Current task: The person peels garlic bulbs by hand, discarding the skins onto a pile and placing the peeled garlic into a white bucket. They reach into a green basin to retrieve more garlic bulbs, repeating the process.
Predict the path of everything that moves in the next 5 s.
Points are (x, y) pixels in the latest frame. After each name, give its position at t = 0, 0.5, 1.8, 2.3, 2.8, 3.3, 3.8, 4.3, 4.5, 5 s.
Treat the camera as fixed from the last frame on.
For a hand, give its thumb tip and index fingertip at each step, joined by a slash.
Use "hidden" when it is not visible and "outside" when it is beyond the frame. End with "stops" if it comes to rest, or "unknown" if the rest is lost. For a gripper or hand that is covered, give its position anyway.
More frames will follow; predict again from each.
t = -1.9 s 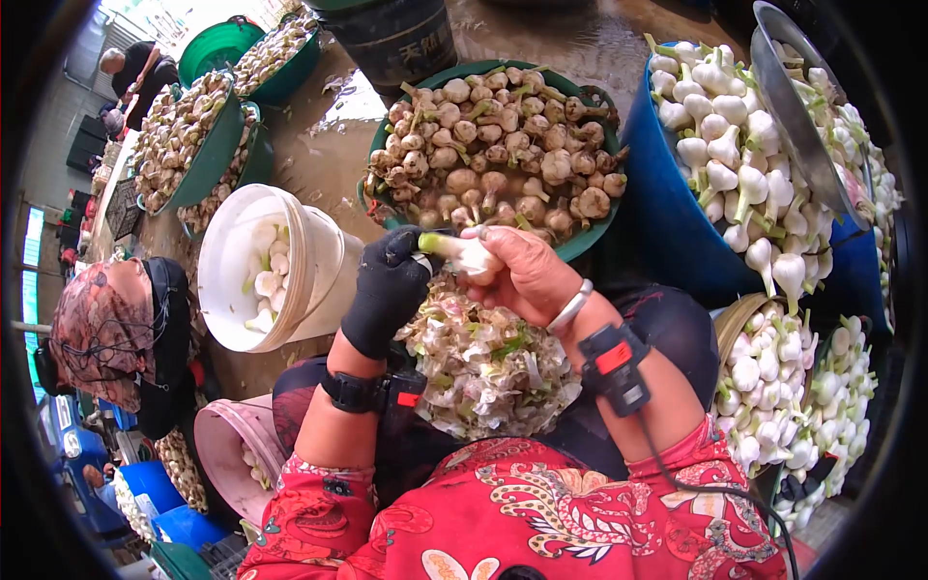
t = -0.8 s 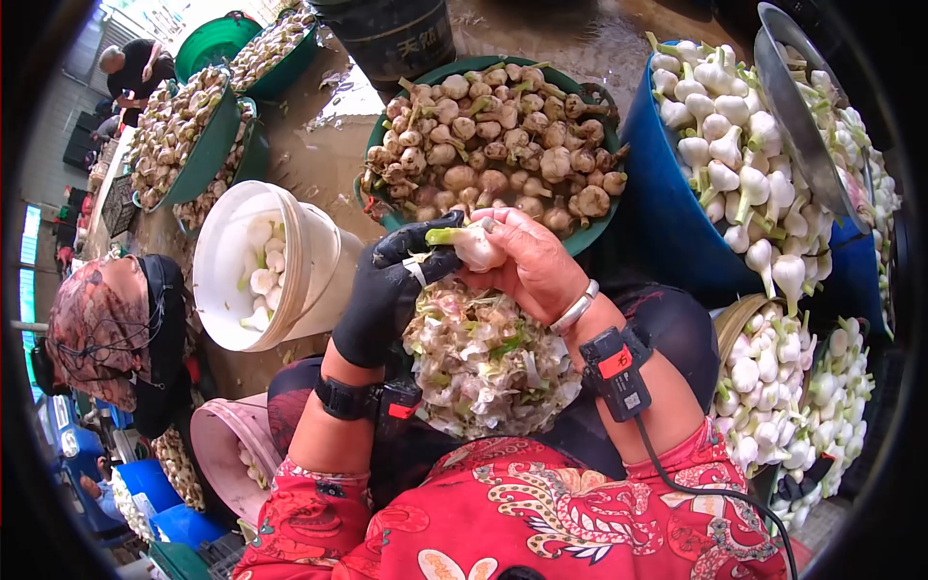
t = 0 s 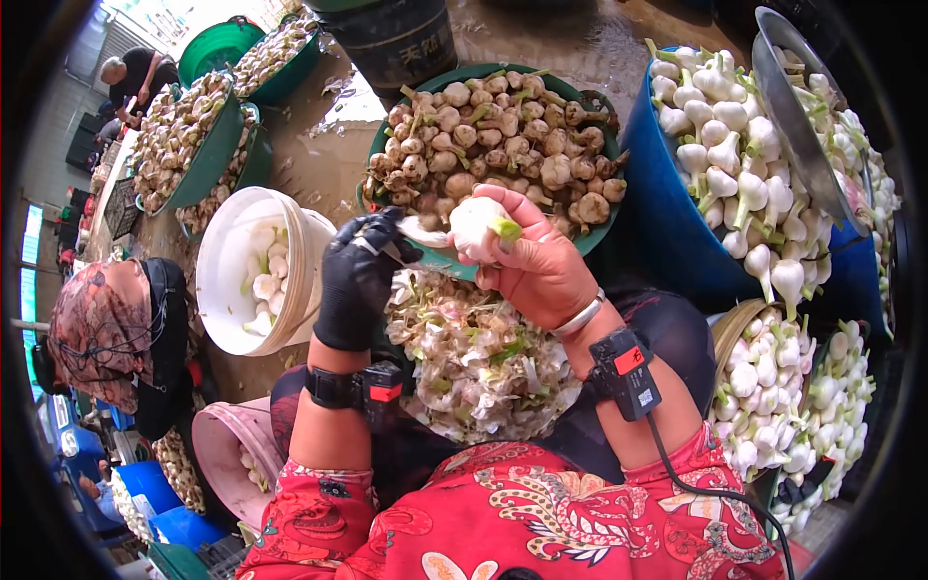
garlic bulb with green stem: (477, 228) (468, 229) (468, 232) (467, 263) (444, 237) (452, 242) (466, 243) (468, 238) (465, 235) (390, 222)
left hand: (399, 241)/(408, 225) (465, 269)/(453, 205) (460, 267)/(458, 214) (464, 264)/(468, 232) (420, 246)/(421, 220) (418, 232)/(429, 218) (464, 267)/(469, 237) (459, 253)/(453, 235) (474, 270)/(471, 251) (341, 229)/(352, 206)
right hand: (495, 237)/(479, 193) (473, 248)/(465, 204) (501, 232)/(502, 250) (493, 256)/(492, 267) (468, 300)/(493, 289) (506, 239)/(507, 229) (492, 243)/(499, 250) (504, 233)/(500, 237) (500, 230)/(498, 232) (479, 316)/(476, 317)

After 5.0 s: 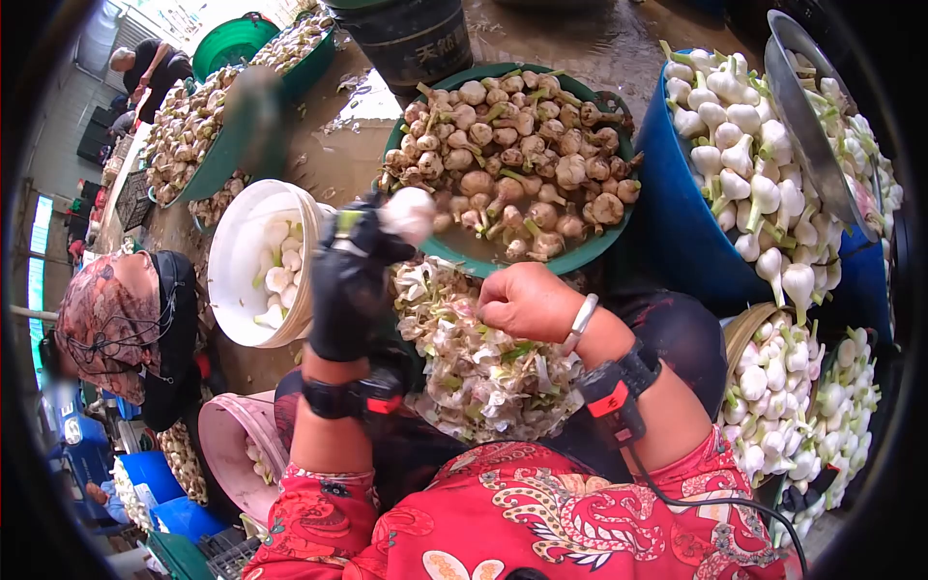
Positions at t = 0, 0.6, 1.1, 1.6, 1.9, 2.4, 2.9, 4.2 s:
small garlic bulb with thin stem: hidden hidden (523, 219) (496, 247) (493, 241) (494, 235) (492, 295) (474, 232)
left hand: (359, 221)/(370, 198) (519, 252)/(527, 236) (513, 209)/(518, 221) (466, 255)/(469, 221) (461, 232)/(470, 223) (469, 246)/(476, 235) (461, 272)/(476, 254) (449, 243)/(450, 230)
right hand: (493, 312)/(490, 313) (617, 197)/(611, 188) (558, 218)/(563, 187) (479, 280)/(487, 214) (476, 272)/(487, 222) (479, 260)/(487, 206) (493, 263)/(472, 289) (491, 239)/(499, 235)

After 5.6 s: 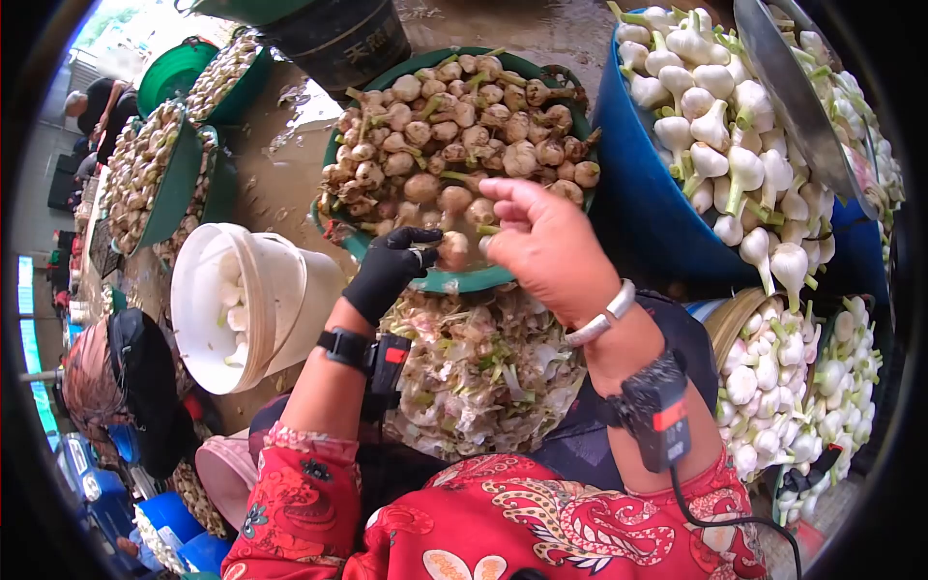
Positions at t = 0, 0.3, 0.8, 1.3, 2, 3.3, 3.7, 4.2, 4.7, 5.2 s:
garlic bulb with thick stem: (452, 249) (399, 287) (406, 287) (414, 302) (421, 295) (375, 289) (384, 284) (356, 278) (391, 278) (396, 278)
left hand: (430, 256)/(437, 240) (349, 293)/(372, 271) (364, 293)/(378, 267) (382, 302)/(387, 279) (372, 297)/(370, 263) (349, 299)/(344, 274) (400, 322)/(388, 308) (327, 301)/(318, 277) (403, 324)/(392, 304) (381, 304)/(365, 280)
right hand: (484, 247)/(481, 192) (398, 331)/(393, 252) (398, 322)/(401, 251) (429, 273)/(415, 298) (418, 295)/(408, 283) (399, 295)/(404, 291) (421, 281)/(421, 289) (430, 276)/(424, 276) (424, 270)/(425, 270) (437, 255)/(436, 263)

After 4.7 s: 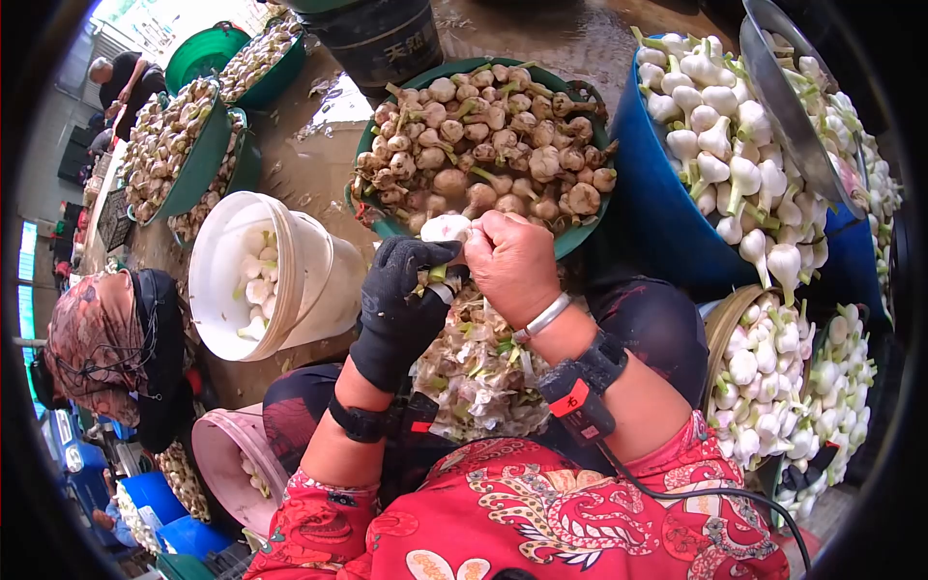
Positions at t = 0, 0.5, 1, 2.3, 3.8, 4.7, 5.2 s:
garlic bulb with thick stem: (445, 235) (450, 235) (312, 214) hidden hidden hidden hidden
large garlic bulb with green stem: hidden hidden hidden (495, 226) (464, 306) (418, 236) (449, 235)
left hand: (452, 277)/(448, 254) (434, 257)/(422, 234) (305, 248)/(301, 222) (459, 237)/(468, 215) (447, 273)/(446, 243) (378, 236)/(384, 213) (441, 254)/(431, 231)
right hand: (474, 232)/(474, 233) (488, 219)/(486, 226) (518, 211)/(522, 214) (482, 249)/(476, 198) (464, 274)/(439, 301) (480, 341)/(491, 335) (469, 243)/(477, 248)

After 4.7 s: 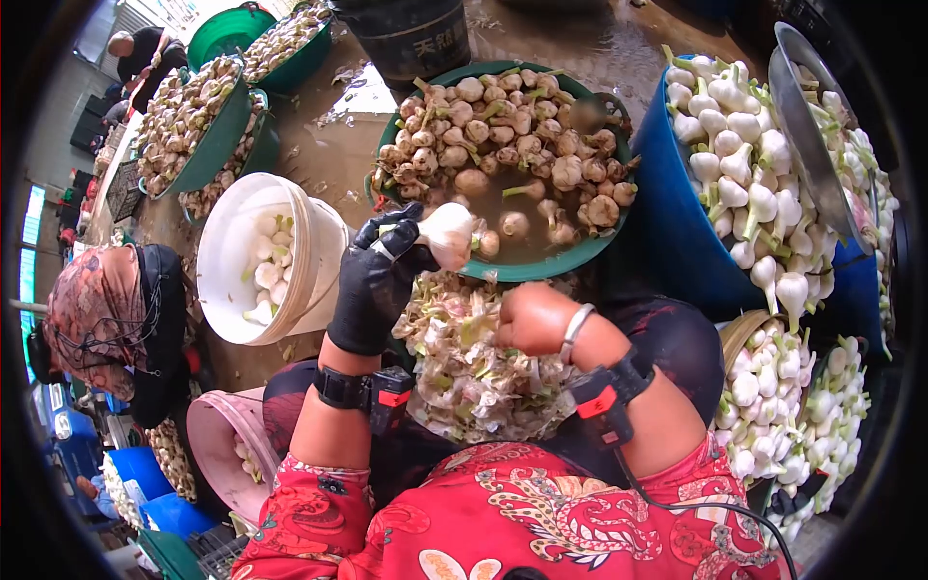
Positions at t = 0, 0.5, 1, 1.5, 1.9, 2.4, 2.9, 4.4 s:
large garlic bulb with green stem: (447, 235) (477, 236) (449, 214) (472, 220) (466, 222) hidden hidden hidden
left hand: (407, 231)/(414, 208) (469, 255)/(461, 231) (410, 225)/(418, 210) (473, 274)/(462, 250) (424, 251)/(428, 236) (368, 231)/(383, 211) (504, 265)/(506, 261) (461, 259)/(463, 257)
right hand: (497, 344)/(507, 339) (495, 246)/(502, 251) (530, 228)/(524, 235) (503, 227)/(504, 228) (532, 215)/(535, 227) (517, 321)/(520, 324) (584, 199)/(576, 195) (515, 275)/(496, 211)

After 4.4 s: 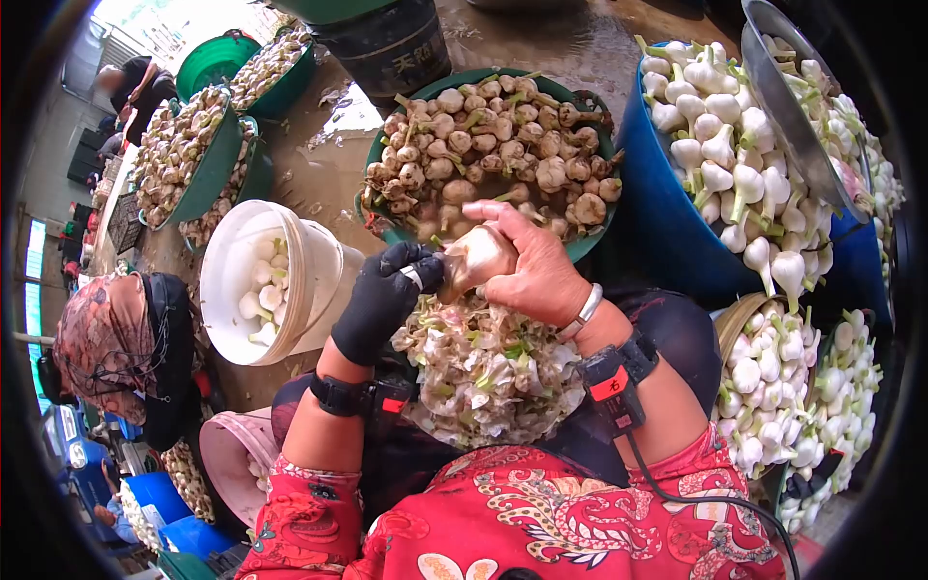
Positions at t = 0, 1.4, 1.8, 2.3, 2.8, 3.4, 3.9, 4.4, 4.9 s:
large garlic bulb with green stem: (484, 254) (474, 237) (471, 285) (462, 248) (395, 226) (432, 250) (425, 260) hidden hidden
left hand: (440, 270)/(443, 268) (427, 241)/(443, 232) (429, 271)/(441, 252) (426, 269)/(431, 231) (355, 231)/(381, 226) (399, 259)/(411, 240) (398, 274)/(405, 250) (291, 248)/(295, 226) (449, 245)/(446, 239)
right hand: (492, 281)/(468, 221) (471, 237)/(475, 208) (473, 249)/(448, 276) (455, 259)/(458, 207) (495, 226)/(474, 225) (451, 276)/(465, 253) (456, 247)/(453, 242) (479, 353)/(478, 350) (525, 245)/(519, 232)

